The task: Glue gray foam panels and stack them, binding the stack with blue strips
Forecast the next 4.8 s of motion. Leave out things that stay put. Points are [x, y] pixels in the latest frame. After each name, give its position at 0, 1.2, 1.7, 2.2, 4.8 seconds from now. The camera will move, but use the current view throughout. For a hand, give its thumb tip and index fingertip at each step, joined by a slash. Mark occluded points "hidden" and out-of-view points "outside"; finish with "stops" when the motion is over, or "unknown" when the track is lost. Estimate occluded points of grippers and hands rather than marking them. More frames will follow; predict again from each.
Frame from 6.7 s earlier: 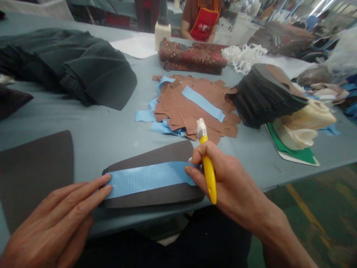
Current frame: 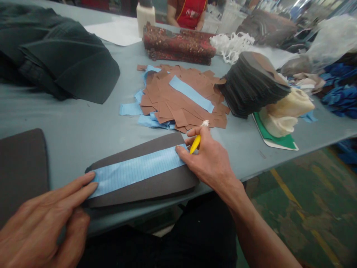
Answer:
yellow-handled glue brush: [198, 138] [203, 142] [200, 140] [206, 145] hidden
light blue fabric strip: [138, 169] [144, 166] [143, 165] [144, 165] [154, 159]
right hand: [179, 147]/[189, 138] [189, 150]/[193, 138] [182, 146]/[191, 137] [180, 154]/[196, 143] unknown

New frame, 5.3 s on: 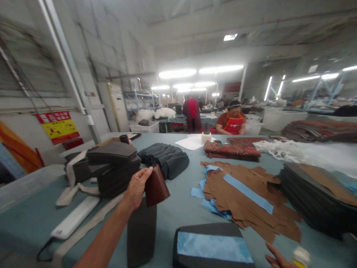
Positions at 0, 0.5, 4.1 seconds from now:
dark leather panel with brown side: [156, 186] [140, 225] outside
left hand: [152, 168]/[153, 171] [127, 197]/[131, 192] outside

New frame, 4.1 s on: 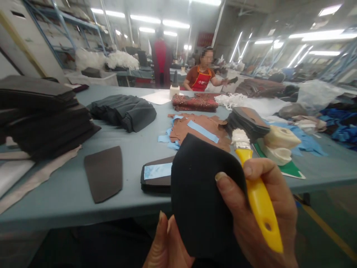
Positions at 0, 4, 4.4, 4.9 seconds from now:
yellow-handled glue brush: [254, 188] [212, 169] [206, 170] [207, 171]
dark leather panel with brown side: [205, 195] [179, 167] [177, 170] [176, 170]
left hand: [165, 207]/[193, 198] [136, 166]/[138, 162] [139, 170]/[146, 161] [136, 171]/[146, 163]
right hand: [217, 172]/[241, 183] [199, 172]/[208, 176] [193, 171]/[205, 176] [193, 172]/[205, 176]

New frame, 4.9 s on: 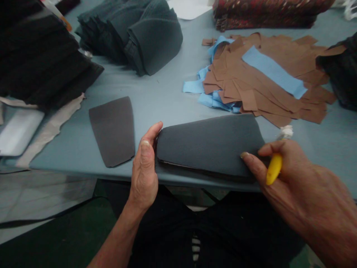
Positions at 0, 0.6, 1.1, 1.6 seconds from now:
yellow-handled glue brush: [278, 156] [277, 156] [278, 153] [270, 153]
left hand: [142, 143]/[160, 126] [183, 179]/[191, 123] [185, 168]/[183, 116] [180, 166]/[182, 118]
right hand: [246, 154]/[263, 159] [246, 155]/[261, 155] [243, 152]/[258, 154] [243, 150]/[253, 152]

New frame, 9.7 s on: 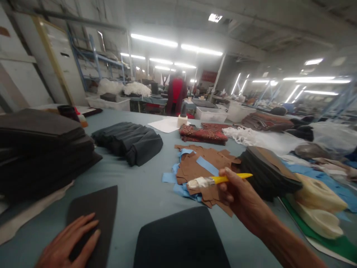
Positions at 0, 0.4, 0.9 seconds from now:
yellow-handled glue brush: [219, 179] [170, 181] [149, 184]
right hand: [225, 169]/[218, 176] [168, 162]/[174, 177] [142, 171]/[154, 181]

